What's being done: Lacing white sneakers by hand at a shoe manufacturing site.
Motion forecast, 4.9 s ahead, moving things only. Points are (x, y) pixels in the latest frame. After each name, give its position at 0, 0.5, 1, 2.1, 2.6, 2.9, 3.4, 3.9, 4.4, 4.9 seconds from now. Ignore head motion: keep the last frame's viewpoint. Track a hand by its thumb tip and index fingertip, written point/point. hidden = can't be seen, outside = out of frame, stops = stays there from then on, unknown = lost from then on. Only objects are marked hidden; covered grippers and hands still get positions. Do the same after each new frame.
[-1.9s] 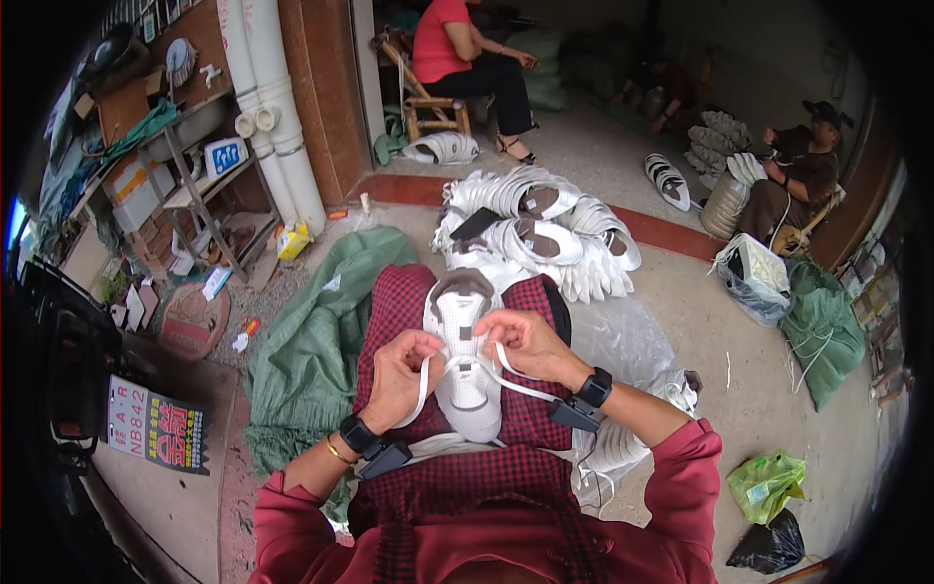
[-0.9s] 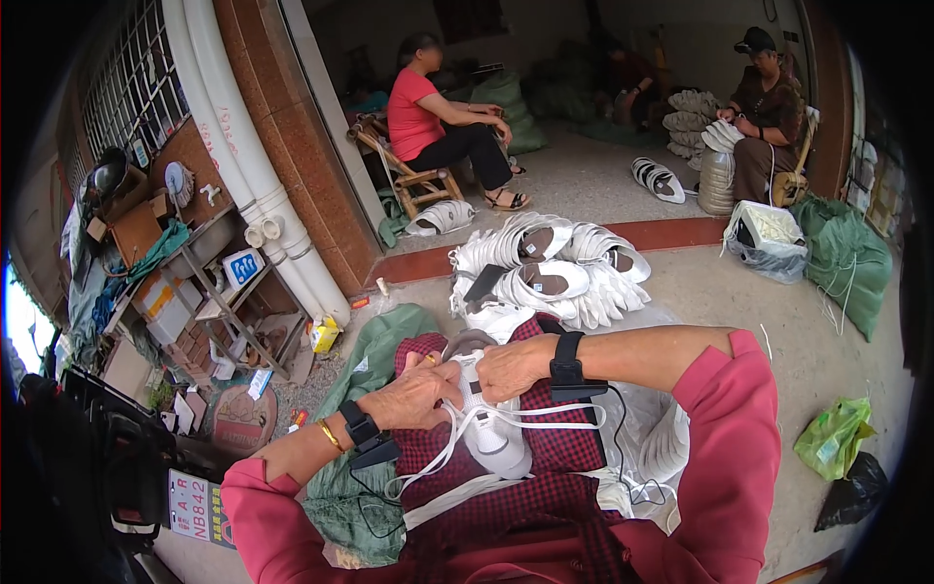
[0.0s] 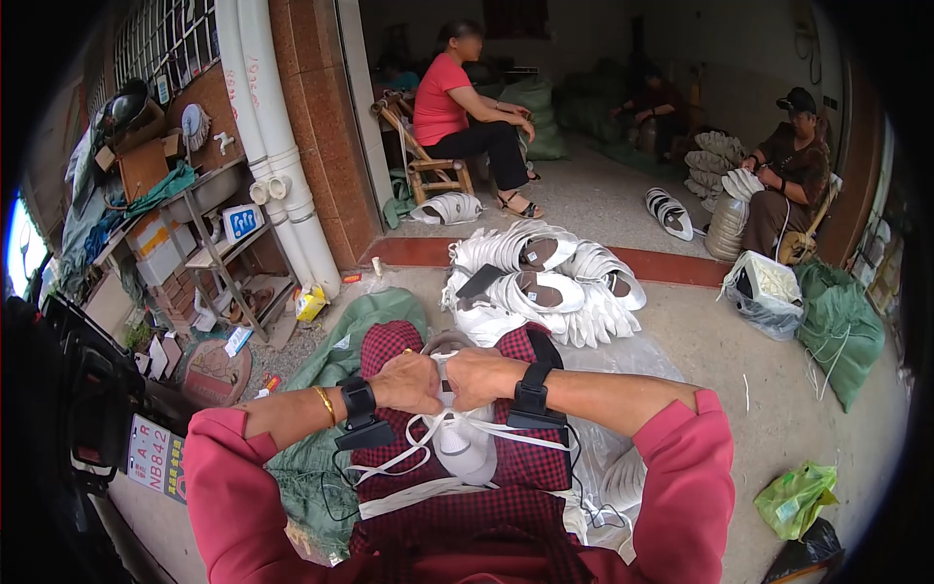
white flat shoelace: (451, 416) (462, 403) (466, 413) (461, 400) stops
left hand: (426, 411)/(417, 401) (440, 346)/(445, 354) (456, 386)/(459, 376) (291, 364)/(298, 367) (376, 386)/(362, 364) (436, 425)/(429, 420) (435, 394)/(412, 401) (423, 389)/(417, 382) (398, 398)/(394, 402) (437, 432)/(424, 423)
right hand: (463, 405)/(468, 394) (462, 346)/(459, 364) (456, 359)/(446, 372) (577, 298)/(576, 307) (563, 338)/(568, 327) (492, 411)/(489, 399) (493, 415)/(491, 405) (490, 402)/(483, 392) (499, 400)/(479, 382) (494, 387)/(513, 391)

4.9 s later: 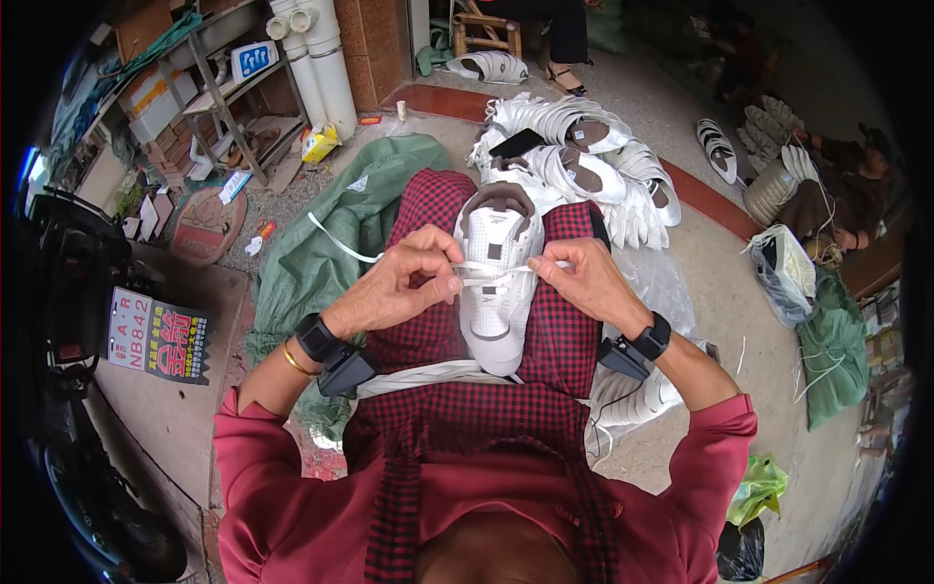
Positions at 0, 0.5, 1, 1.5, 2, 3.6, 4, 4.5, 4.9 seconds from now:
left hand: (460, 304)/(447, 291) (464, 278)/(456, 250) (441, 262)/(448, 246) (233, 222)/(240, 199) (105, 244)/(101, 227) (461, 262)/(472, 235) (458, 269)/(455, 254) (452, 268)/(453, 252) (452, 265)/(462, 251)
right hand: (535, 264)/(552, 274) (608, 231)/(610, 227) (547, 269)/(545, 256) (741, 212)/(739, 201) (859, 247)/(858, 228) (544, 245)/(526, 236) (477, 257)/(477, 235) (469, 251)/(472, 229) (540, 222)/(547, 210)

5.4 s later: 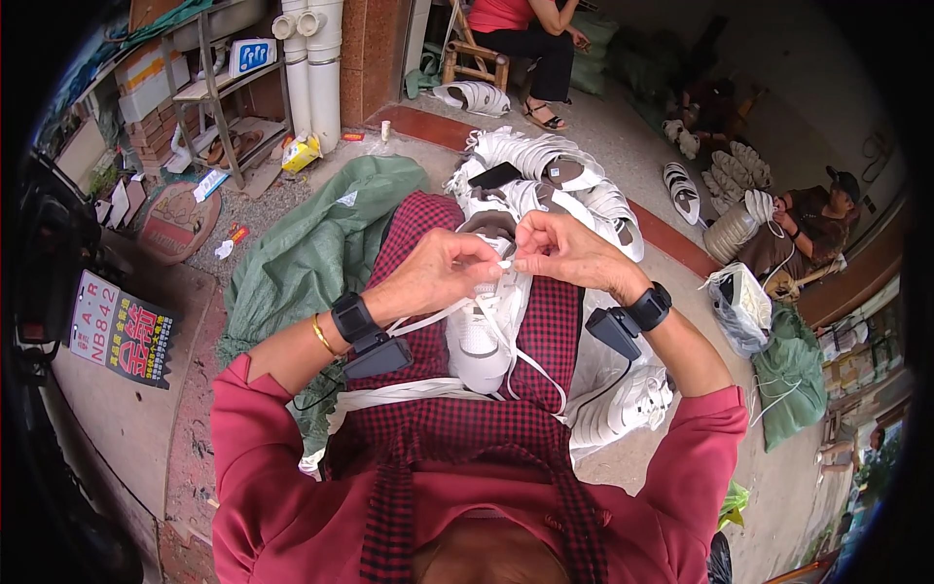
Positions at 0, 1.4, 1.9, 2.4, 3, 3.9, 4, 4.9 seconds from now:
left hand: (495, 273)/(495, 272) (462, 280)/(460, 278) (466, 281)/(469, 266) (467, 279)/(468, 269) (479, 283)/(484, 263) (476, 273)/(477, 264) (475, 275)/(476, 267) (481, 290)/(487, 286)
right hand: (517, 266)/(524, 251) (466, 239)/(480, 252) (466, 239)/(482, 254) (500, 260)/(500, 229) (509, 280)/(509, 243) (604, 266)/(602, 255) (579, 277)/(583, 269) (509, 294)/(516, 299)

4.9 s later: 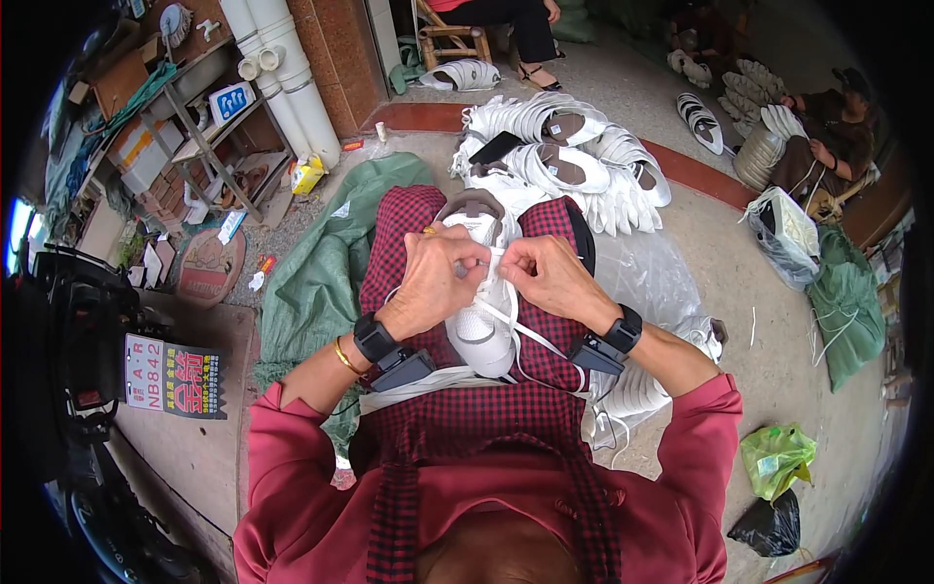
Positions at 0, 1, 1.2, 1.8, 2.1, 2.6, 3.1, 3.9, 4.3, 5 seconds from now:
left hand: (477, 272)/(481, 267) (469, 272)/(471, 270) (442, 263)/(441, 261) (430, 256)/(431, 247) (461, 240)/(467, 207) (460, 262)/(472, 246) (463, 253)/(470, 244) (461, 252)/(470, 236) (474, 265)/(478, 247) (469, 259)/(459, 252)
right hand: (504, 271)/(515, 274) (509, 290)/(509, 246) (508, 288)/(498, 243) (458, 260)/(461, 255) (492, 261)/(489, 261) (493, 264)/(492, 259) (502, 265)/(500, 260) (497, 267)/(497, 263) (504, 270)/(499, 264) (488, 267)/(491, 262)

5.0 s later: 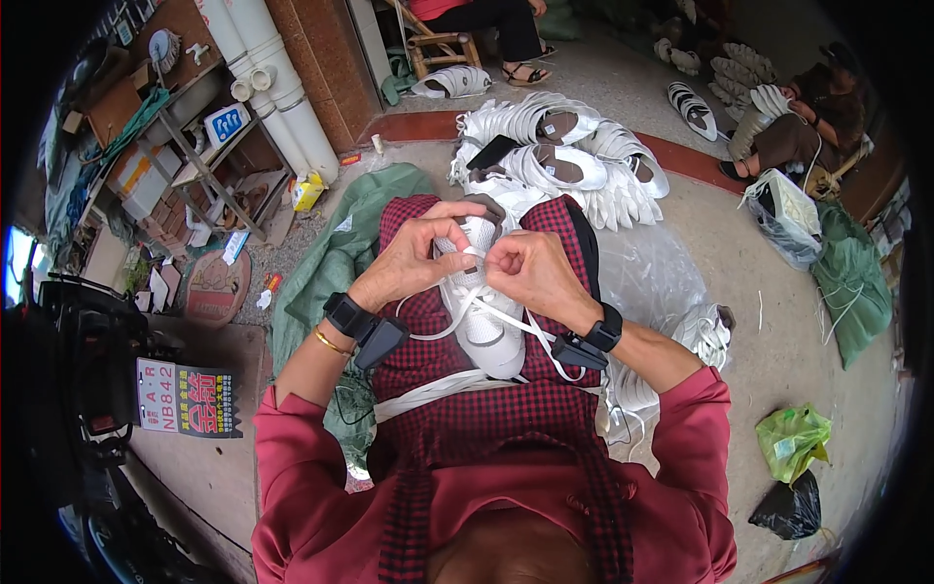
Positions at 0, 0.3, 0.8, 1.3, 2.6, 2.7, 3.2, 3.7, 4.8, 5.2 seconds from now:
white flat shoelace: (477, 295) (474, 295) (483, 295) (480, 293) (478, 282) stops
left hand: (472, 264)/(462, 258) (459, 262)/(465, 220) (463, 267)/(462, 224) (461, 268)/(456, 261) (448, 293)/(446, 272) (446, 291)/(446, 267) (403, 257)/(391, 267) (457, 277)/(442, 256) (419, 246)/(411, 257) (442, 265)/(426, 262)
right hand: (492, 270)/(495, 266) (490, 275)/(487, 269) (486, 269)/(497, 249) (483, 261)/(480, 242) (507, 275)/(502, 267) (507, 273)/(503, 266) (520, 270)/(495, 250) (520, 256)/(498, 240) (499, 268)/(503, 258) (504, 256)/(503, 249)

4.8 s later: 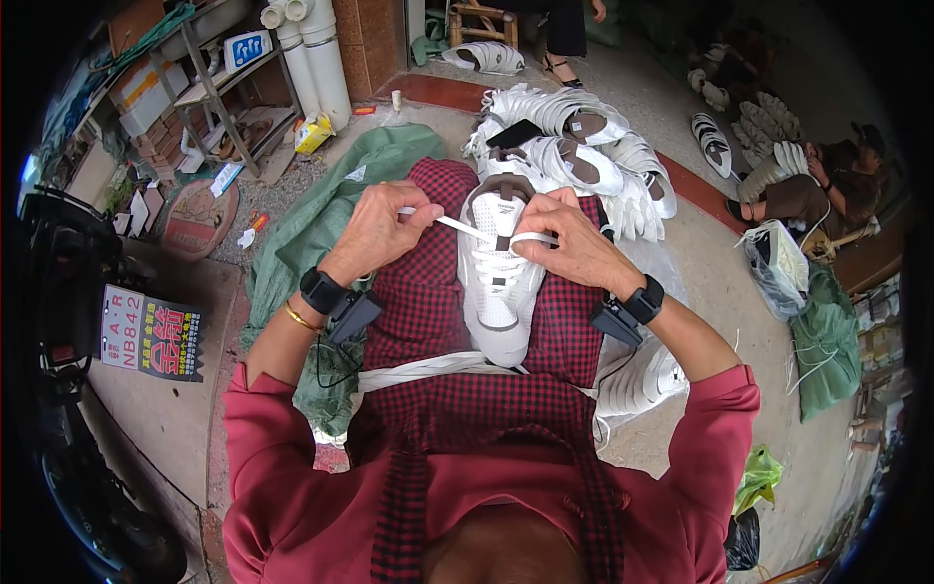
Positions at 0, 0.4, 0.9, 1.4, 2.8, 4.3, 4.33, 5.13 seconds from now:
left hand: (443, 213)/(429, 223) (463, 238)/(446, 232) (472, 243)/(451, 236) (407, 240)/(416, 227) (439, 202)/(448, 188) (450, 251)/(451, 245) stops
right hand: (521, 253)/(525, 244) (530, 243)/(529, 236) (544, 242)/(549, 239) (548, 249)/(549, 234) (542, 231)/(546, 230) (514, 218)/(494, 205) (506, 221)/(487, 208) (493, 238)/(462, 207)

